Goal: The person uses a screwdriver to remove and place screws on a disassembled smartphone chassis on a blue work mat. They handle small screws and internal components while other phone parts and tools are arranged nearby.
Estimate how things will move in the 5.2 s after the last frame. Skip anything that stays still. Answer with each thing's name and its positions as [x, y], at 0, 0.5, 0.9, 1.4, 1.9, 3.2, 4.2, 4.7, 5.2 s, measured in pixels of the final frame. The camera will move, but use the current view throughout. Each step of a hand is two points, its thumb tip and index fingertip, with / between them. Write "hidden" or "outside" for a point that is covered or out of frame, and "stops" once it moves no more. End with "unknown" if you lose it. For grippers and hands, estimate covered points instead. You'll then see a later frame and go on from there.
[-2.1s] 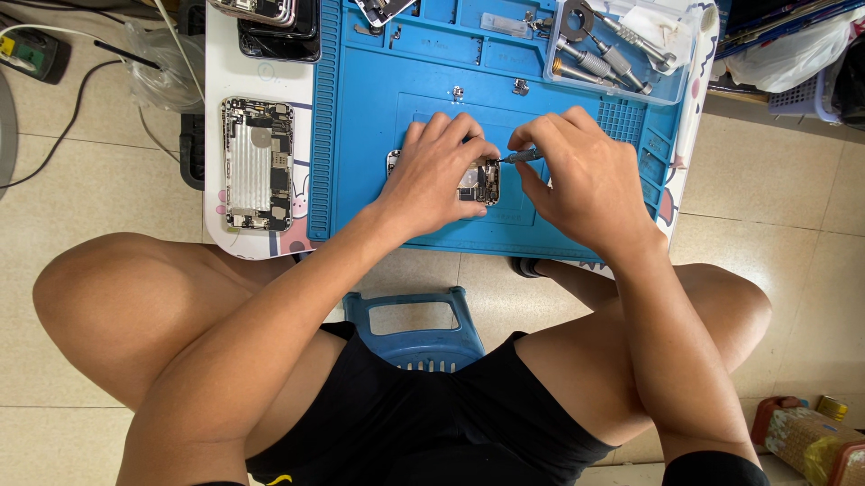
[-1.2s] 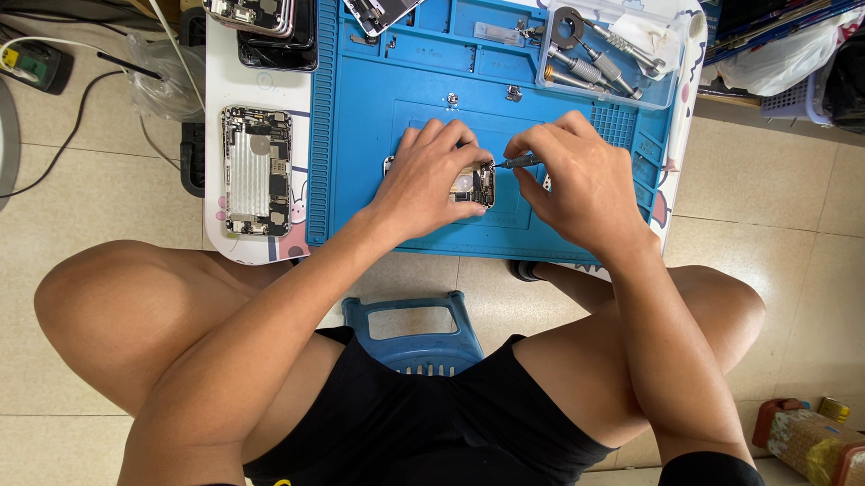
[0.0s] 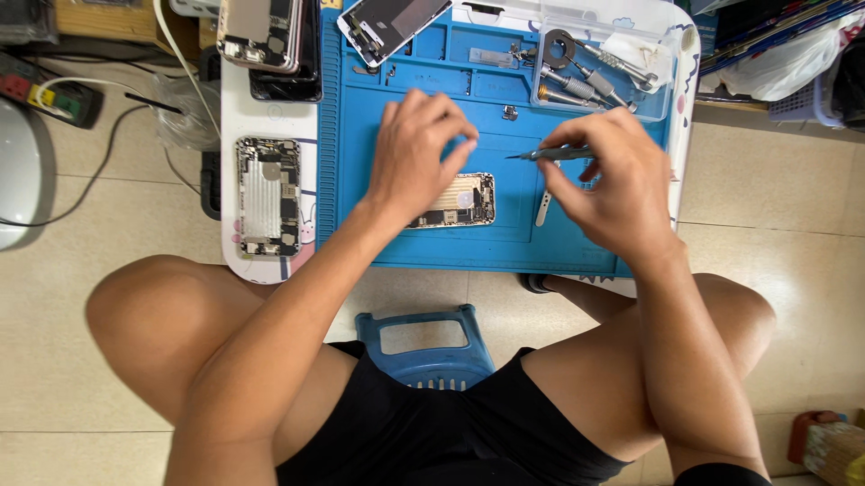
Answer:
open phone chassis with gold interior: [445, 201] [445, 201] [445, 201] [442, 202] [441, 214] [457, 210] stops
blue precision screwdriver: [557, 154] [585, 145] [579, 155] [552, 152] [547, 144] [606, 154] [586, 145] stops
curved metal tweezers: [545, 203] [545, 203] [545, 203] [545, 203] [545, 203] [545, 203] [495, 130] [476, 124] [474, 124]
left hand: [469, 143]/[471, 140] [454, 88]/[462, 78] [447, 99]/[443, 89] [442, 186]/[439, 169] [436, 192]/[438, 177] [431, 197]/[434, 181] [440, 207]/[453, 171] stops
right hand: [544, 159]/[550, 144] [566, 150]/[571, 137] [550, 147]/[572, 133] [530, 154]/[535, 157] [538, 132]/[534, 141] [575, 153]/[593, 164] [500, 135]/[497, 125] [493, 129]/[484, 120] [490, 127]/[483, 117]

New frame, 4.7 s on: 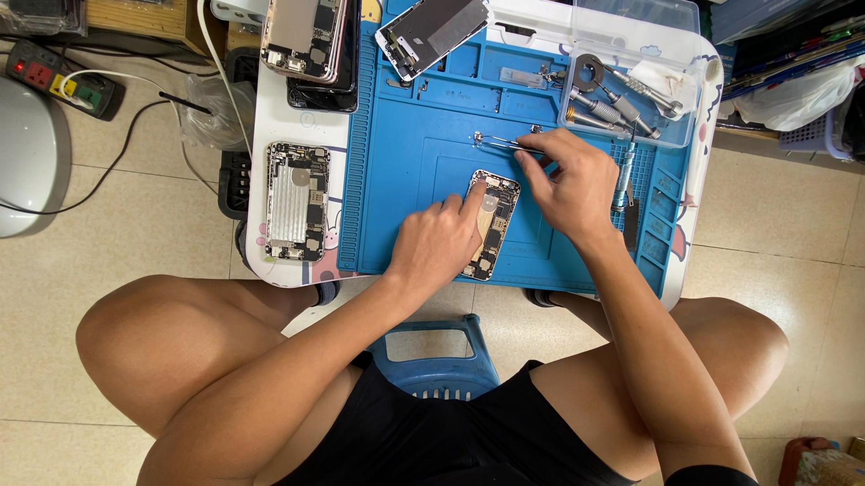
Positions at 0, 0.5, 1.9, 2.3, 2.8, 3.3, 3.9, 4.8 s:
curved metal tweezers: [518, 146] [514, 146] [529, 196] [528, 195] [527, 196] [551, 170] [577, 152] [531, 158]
small silver metal bracket: [478, 138] [478, 138] [492, 181] stops
left hand: [466, 221]/[480, 184] [467, 222]/[481, 186] [472, 227]/[479, 188] [473, 227]/[478, 186] [472, 226]/[478, 178] [472, 226]/[478, 174] [462, 224]/[463, 191] [464, 206]/[463, 187]
right hand: [525, 148]/[517, 140] [522, 146]/[516, 136] [519, 192]/[521, 187] [520, 192]/[520, 187] [519, 191]/[521, 186] [552, 174]/[543, 159] [560, 150]/[560, 139] [521, 149]/[514, 145]

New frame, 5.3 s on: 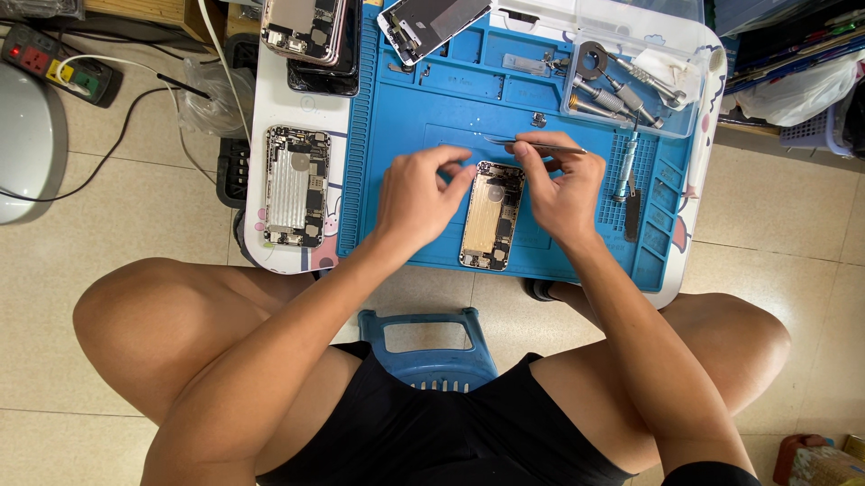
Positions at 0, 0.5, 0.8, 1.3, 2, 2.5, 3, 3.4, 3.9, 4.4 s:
blue precision screwdriver: [627, 165] [627, 165] [627, 165] [627, 165] [642, 159] [626, 170] [666, 188] [628, 181] [616, 181] [616, 180]
curved metal tweezers: [539, 147] [549, 171] [557, 175] [579, 205] [574, 210] stops
left hand: [471, 169]/[470, 156] [485, 157]/[488, 159] [489, 159]/[492, 164] [504, 165]/[500, 156] [522, 193]/[521, 188] [521, 191]/[523, 188] [525, 194]/[526, 188] [526, 191]/[527, 184] [526, 192]/[527, 185] [523, 194]/[520, 169]
right hand: [519, 141]/[515, 140] [522, 161]/[518, 160] [528, 164]/[526, 162] [569, 196]/[560, 193] [627, 155]/[646, 137] [629, 163]/[610, 153] [656, 187]/[635, 180] [600, 178]/[600, 176] [587, 178]/[590, 177] [592, 175]/[591, 174]

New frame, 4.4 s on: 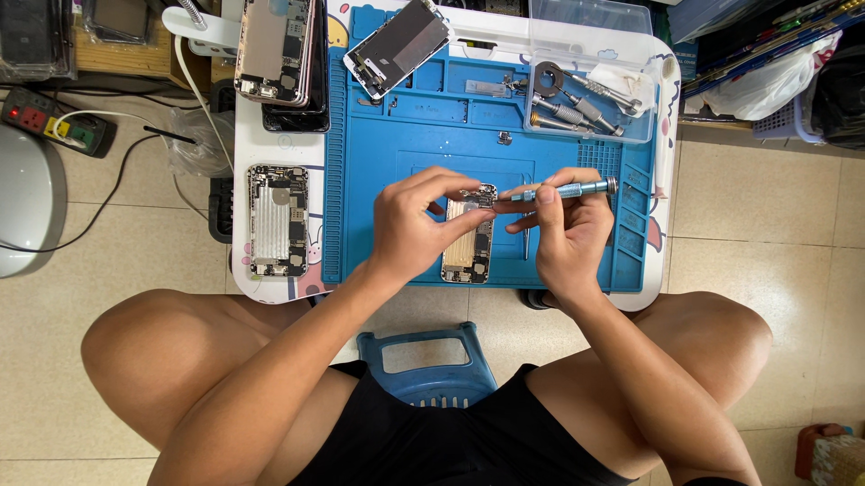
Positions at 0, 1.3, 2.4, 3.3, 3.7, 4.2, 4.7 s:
blue precision screwdriver: [560, 192] [493, 183] [488, 180] [466, 187] [463, 187] [464, 191] [464, 195]
left hand: [487, 210]/[481, 186] [461, 228]/[458, 192] stops
right hand: [546, 187]/[548, 186] [479, 187]/[486, 183] [471, 181]/[495, 155] [466, 175]/[469, 168] [467, 174]/[467, 165] [471, 178]/[465, 169] [475, 178]/[471, 177]

